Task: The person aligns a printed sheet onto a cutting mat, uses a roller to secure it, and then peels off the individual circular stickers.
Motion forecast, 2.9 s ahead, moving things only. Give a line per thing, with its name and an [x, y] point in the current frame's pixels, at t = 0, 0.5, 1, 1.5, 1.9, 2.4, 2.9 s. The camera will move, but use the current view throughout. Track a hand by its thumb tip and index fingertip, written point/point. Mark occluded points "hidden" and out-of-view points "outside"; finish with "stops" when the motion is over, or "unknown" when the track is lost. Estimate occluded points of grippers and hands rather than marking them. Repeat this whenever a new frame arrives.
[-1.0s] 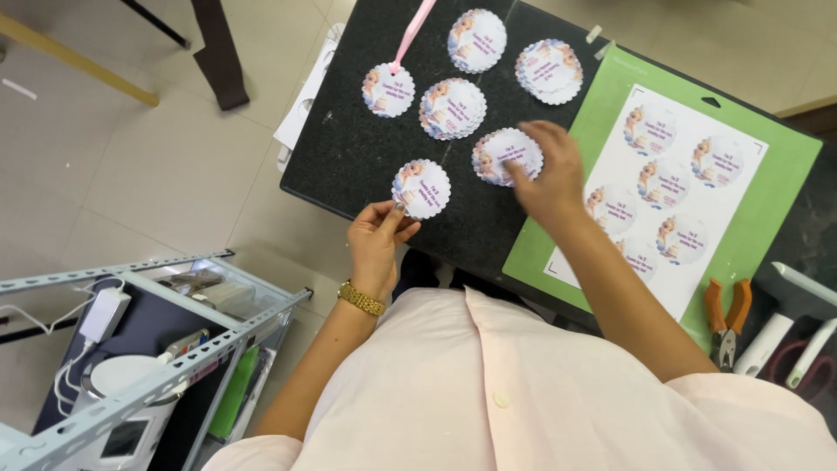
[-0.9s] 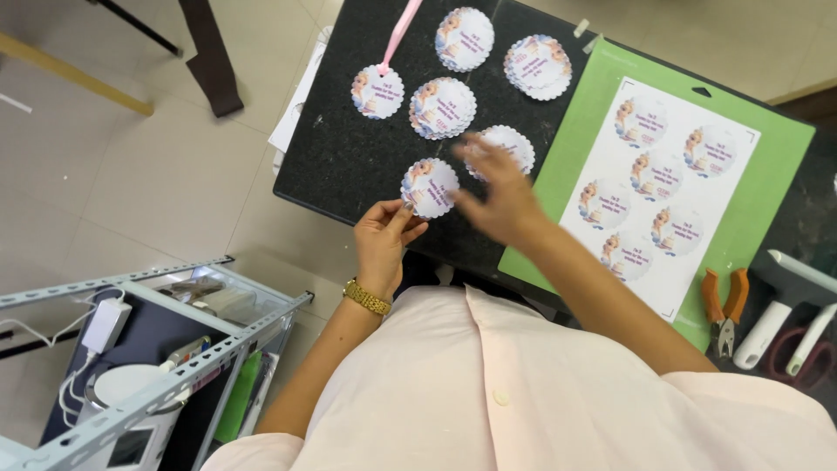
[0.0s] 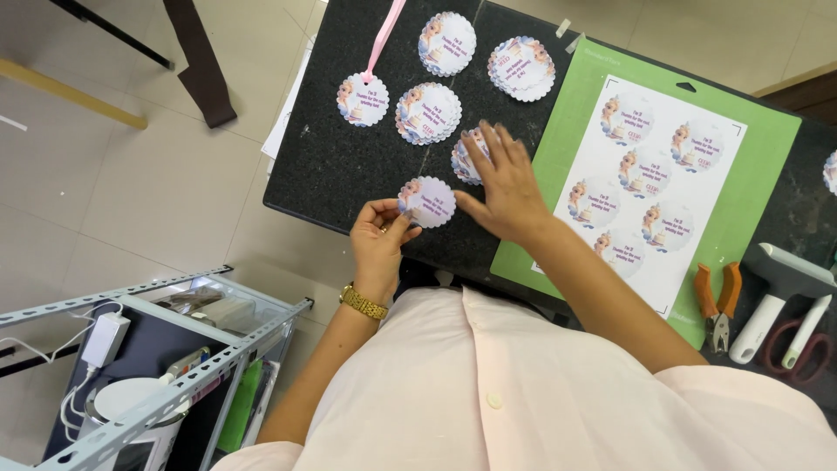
round scalloped printed tag: [426, 201] [473, 157] [492, 150] stops
green cutting mat with printed sheet: [643, 187] [643, 187] [643, 187] [649, 198] [737, 150] outside outside
round scalloped printed tag: [830, 171] [830, 171] [830, 171] [830, 171] [830, 171] [831, 173] [775, 112]
left hand: [409, 214]/[399, 205] [449, 185]/[417, 162] [486, 274]/[471, 257] [557, 239]/[527, 212] [594, 210]/[603, 181] [418, 169]/[394, 115] [337, 178]/[296, 135]
right hand: [449, 191]/[460, 138] [501, 160]/[517, 124] [689, 178]/[728, 152] [672, 293]/[685, 269] [713, 296]/[713, 267] [824, 199]/outside [790, 109]/[794, 97]

